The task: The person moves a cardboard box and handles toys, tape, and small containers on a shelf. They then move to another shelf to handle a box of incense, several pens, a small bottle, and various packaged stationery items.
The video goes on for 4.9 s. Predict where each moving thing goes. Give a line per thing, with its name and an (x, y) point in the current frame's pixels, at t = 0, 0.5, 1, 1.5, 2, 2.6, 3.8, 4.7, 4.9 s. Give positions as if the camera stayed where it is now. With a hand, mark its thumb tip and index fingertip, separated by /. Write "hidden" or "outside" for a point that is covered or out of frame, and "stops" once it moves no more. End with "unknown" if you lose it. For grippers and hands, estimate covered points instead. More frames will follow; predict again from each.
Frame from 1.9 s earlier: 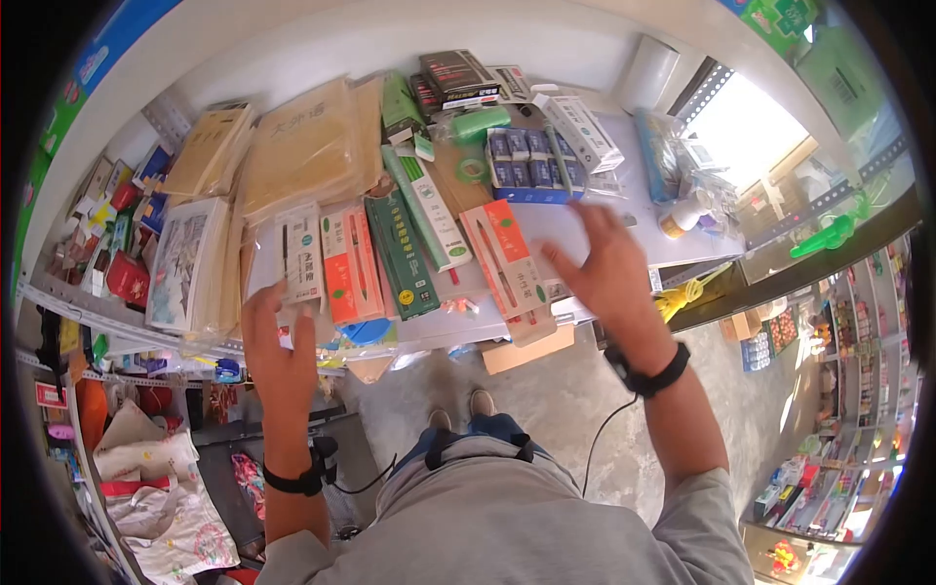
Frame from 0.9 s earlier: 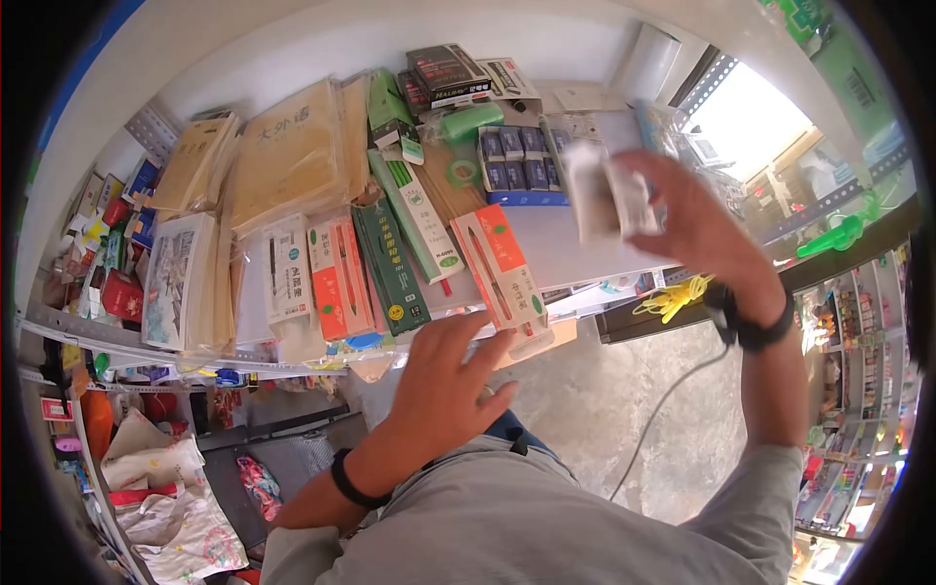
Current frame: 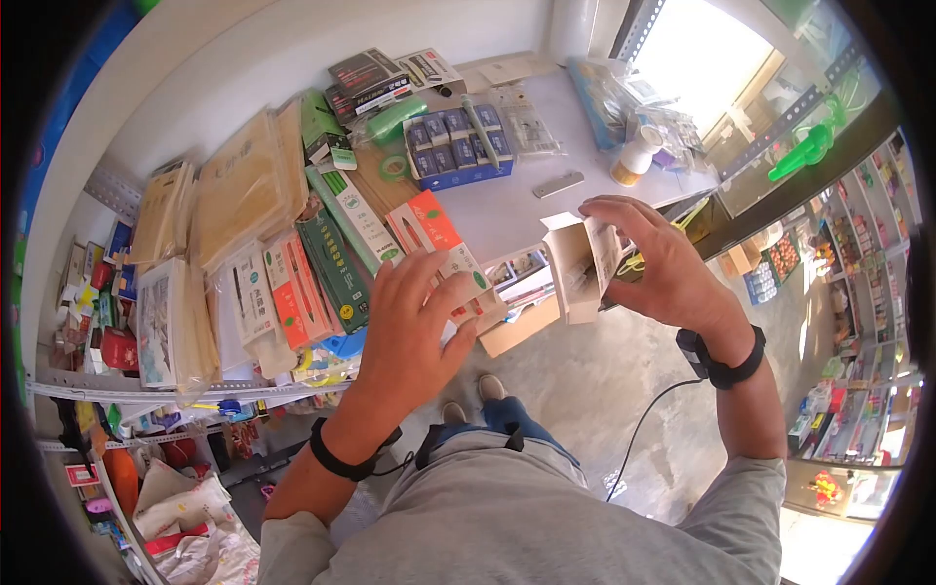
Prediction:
white pen box with open flap: (585, 263) (601, 277) (567, 293) (554, 314) (584, 336) (593, 335) (566, 292) (494, 223) (495, 223)
left hand: (466, 328)/(461, 278) (394, 307)/(398, 267) (222, 363)/(219, 336) (269, 378)/(235, 338) (270, 352)/(265, 308) (315, 342)/(314, 308) (451, 319)/(443, 272) (454, 339)/(450, 280) (477, 346)/(480, 280)
right hand: (616, 276)/(593, 210) (624, 310)/(620, 243) (595, 324)/(586, 256) (584, 345)/(571, 271) (609, 370)/(604, 297) (611, 367)/(609, 303) (606, 291)/(568, 252) (536, 232)/(482, 226) (555, 217)/(519, 195)

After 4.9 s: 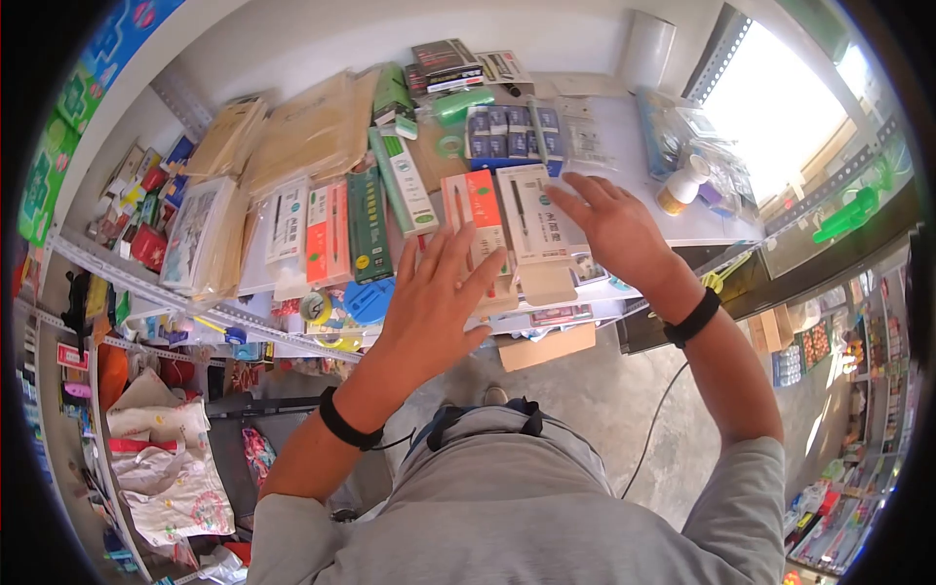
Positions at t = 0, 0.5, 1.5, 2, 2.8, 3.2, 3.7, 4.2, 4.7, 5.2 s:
small white bottle with yellow label: (683, 184) (683, 184) (683, 184) (683, 186) (695, 256) (682, 310) (510, 368) (426, 386) (368, 467) (389, 524)
clear packet of small round items: (585, 137) (578, 127) (606, 136) stops
left hand: (483, 324)/(501, 255) (538, 334)/(561, 264) (533, 325)/(548, 269) (535, 324)/(549, 269) (542, 324)/(556, 266) (579, 380)/(596, 339) (511, 399)/(512, 368) (439, 400)/(427, 382) (379, 466)/(367, 462) (385, 520)/(375, 517)
right hand: (589, 218)/(558, 188) (581, 167)/(588, 137) (633, 161)/(631, 160) (708, 170)/(720, 153) (722, 213)/(718, 219) (688, 297)/(702, 288) (498, 380)/(515, 360) (498, 406)/(504, 389) (485, 427)/(490, 407) (492, 479)/(484, 473)

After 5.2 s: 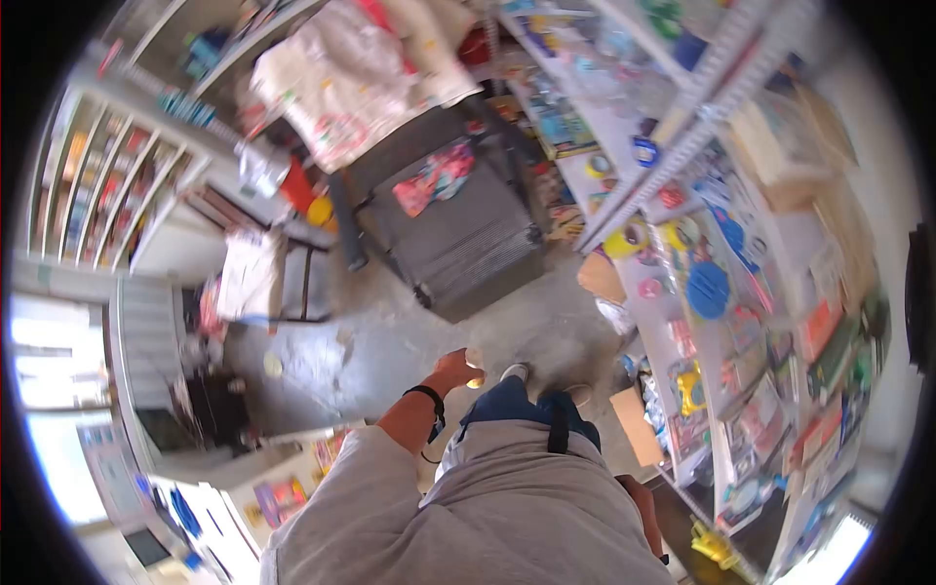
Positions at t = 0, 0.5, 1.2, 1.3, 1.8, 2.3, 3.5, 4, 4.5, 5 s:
white pen box with open flap: (820, 460) (820, 460) (820, 460) (820, 460) (825, 458) (809, 478) (821, 457) stops
small white bottle with yellow label: (472, 374) (375, 386) hidden hidden hidden hidden hidden hidden hidden hidden
small flat gray metal strip: (816, 486) (816, 486) (816, 486) (816, 486) (816, 482) (807, 507) (799, 560) hidden hidden hidden
clear pencil case with cartoon print: hidden hidden hidden hidden (824, 538) (824, 538) (824, 538) (821, 545) (829, 538) (842, 525)
left hand: (484, 374)/(471, 355) (373, 392)/(362, 396) (719, 413)/(721, 401) (768, 451)/(772, 442) (821, 516)/(826, 513) (831, 520)/(835, 518) (818, 510)/(822, 507) (815, 505)/(820, 502) (815, 503)/(820, 500) (827, 497)/(833, 492)
right hand: (616, 490)/(616, 480) (602, 441)/(607, 425) (738, 545)/(742, 541) (762, 552)/(765, 551) (810, 507)/(819, 504) (800, 536)/(803, 533) (798, 572)/(797, 579) (806, 564)/(806, 567) (834, 549)/(820, 555) unknown

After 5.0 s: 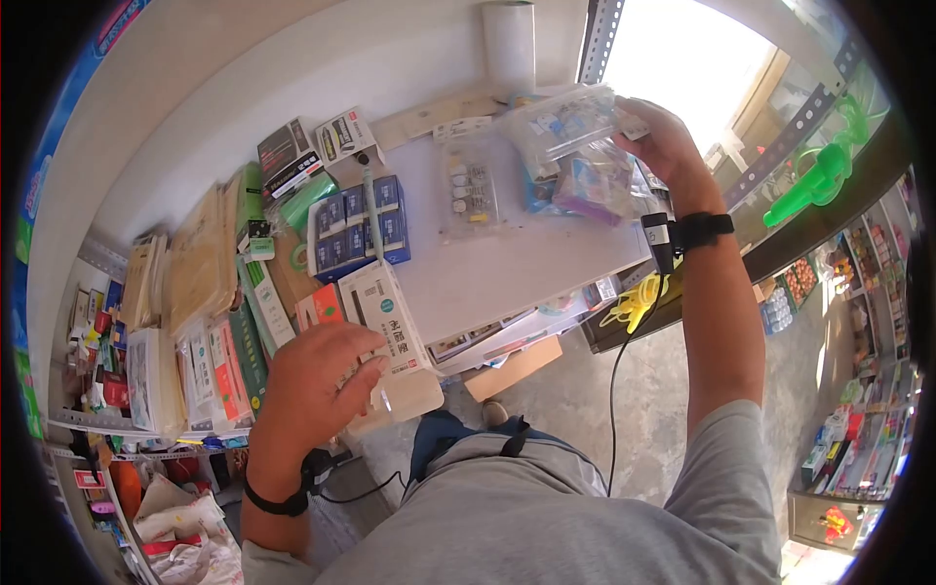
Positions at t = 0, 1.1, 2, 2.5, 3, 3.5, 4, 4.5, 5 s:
white pen box with open flap: (382, 319) (420, 311) stops
clear pencil case with cartoon print: (565, 129) (629, 369) (430, 428) (380, 427) (366, 432) (373, 436) (373, 445) (377, 437) (382, 441)
frosted plastic case with white label: hidden (514, 131) (392, 417) (349, 424) (333, 429) (342, 432) (340, 446) (349, 435) (352, 440)
purple pencil case in plastic wrap: (597, 184) (597, 184) (597, 184) (591, 168) (667, 145) (603, 165) (616, 170) (616, 170) (600, 150)
blue cartoon pencil case: (538, 175) (538, 175) (538, 175) (538, 175) (538, 175) (538, 175) (526, 153) (500, 201) (500, 201)
left hand: (377, 365)/(375, 344) (507, 169)/(485, 115) (391, 439)/(389, 390) (347, 435)/(366, 393) (330, 441)/(343, 398) (339, 449)/(351, 406) (338, 462)/(347, 422) (347, 450)/(357, 410) (351, 452)/(362, 412)
right hand: (625, 100)/(618, 100) (664, 307)/(649, 300) (420, 386)/(421, 367) (562, 152)/(618, 116) (669, 135)/(664, 123) (584, 167)/(606, 124) (523, 188)/(538, 149) (644, 200)/(690, 171) (623, 172)/(638, 163)

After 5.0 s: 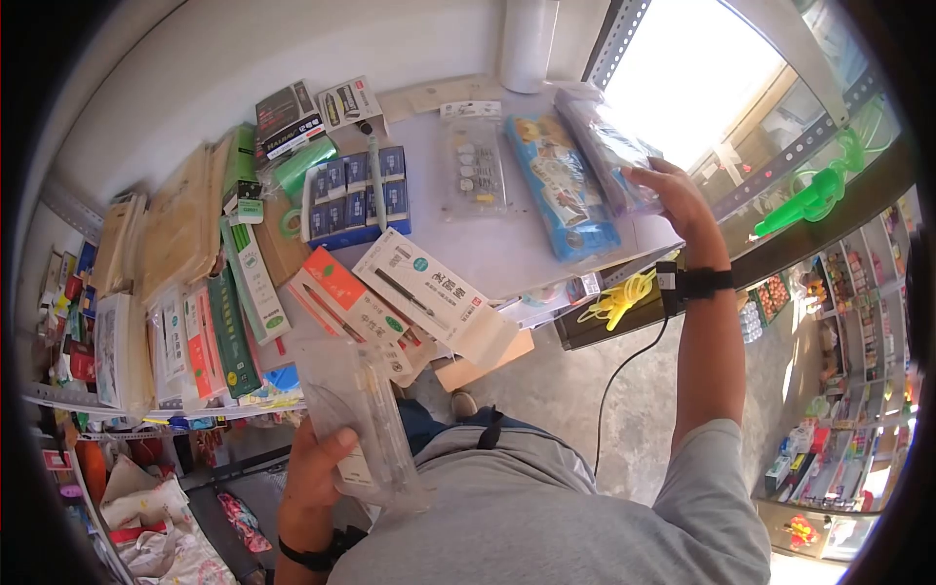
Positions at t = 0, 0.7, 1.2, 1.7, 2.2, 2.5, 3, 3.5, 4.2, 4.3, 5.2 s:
clear pencil case with cartoon print: (373, 424) (370, 419) (344, 436) (356, 422) (357, 420) (364, 419) (367, 412) (430, 363) (506, 214) (489, 221) (500, 231)
frosted plastic case with white label: (339, 423) (331, 421) (310, 442) (319, 424) (324, 420) (333, 423) (330, 413) (364, 349) (379, 268) (396, 247) (510, 187)
white paper roll: (526, 44) (526, 41) (532, 48) (612, 60) stops
left hand: (344, 435)/(352, 392) (342, 439)/(340, 393) (317, 455)/(320, 421) (325, 435)/(328, 401) (333, 433)/(333, 393) (340, 436)/(341, 398) (334, 426)/(338, 385) (351, 353)/(358, 307) (349, 267)/(360, 243) (369, 244)/(374, 226) (501, 212)/(470, 180)
right hand: (632, 169)/(642, 163) (557, 29)/outside (544, 33)/(552, 14) (615, 44)/(627, 43) (623, 36)/(637, 30) (485, 95)/(502, 66) (468, 229)/(466, 191) (461, 390)/(441, 374) (516, 194)/(527, 154) (512, 191)/(524, 154) (530, 249)/(546, 217)

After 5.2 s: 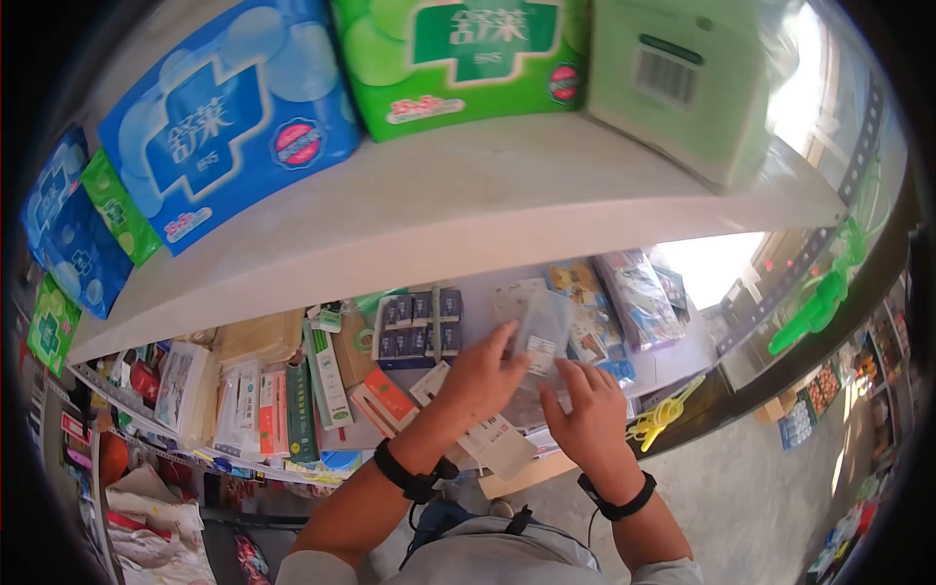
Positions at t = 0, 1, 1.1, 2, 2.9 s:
white pen box with open flap: (477, 424) (457, 406) (461, 409) (444, 409) (447, 411)
orange pen box: (389, 405) (365, 412) (366, 414) stops
long flat beige packet: hidden (473, 243) (477, 243) (611, 312) (584, 292)
left hand: (528, 358)/(509, 328) (464, 483)/(475, 449) (458, 480)/(471, 449) (429, 475)/(441, 438) (429, 487)/(431, 446)
right hand: (546, 390)/(561, 365) (505, 248)/(487, 222) (506, 246)/(486, 221) (594, 328)/(620, 290) (576, 321)/(599, 288)

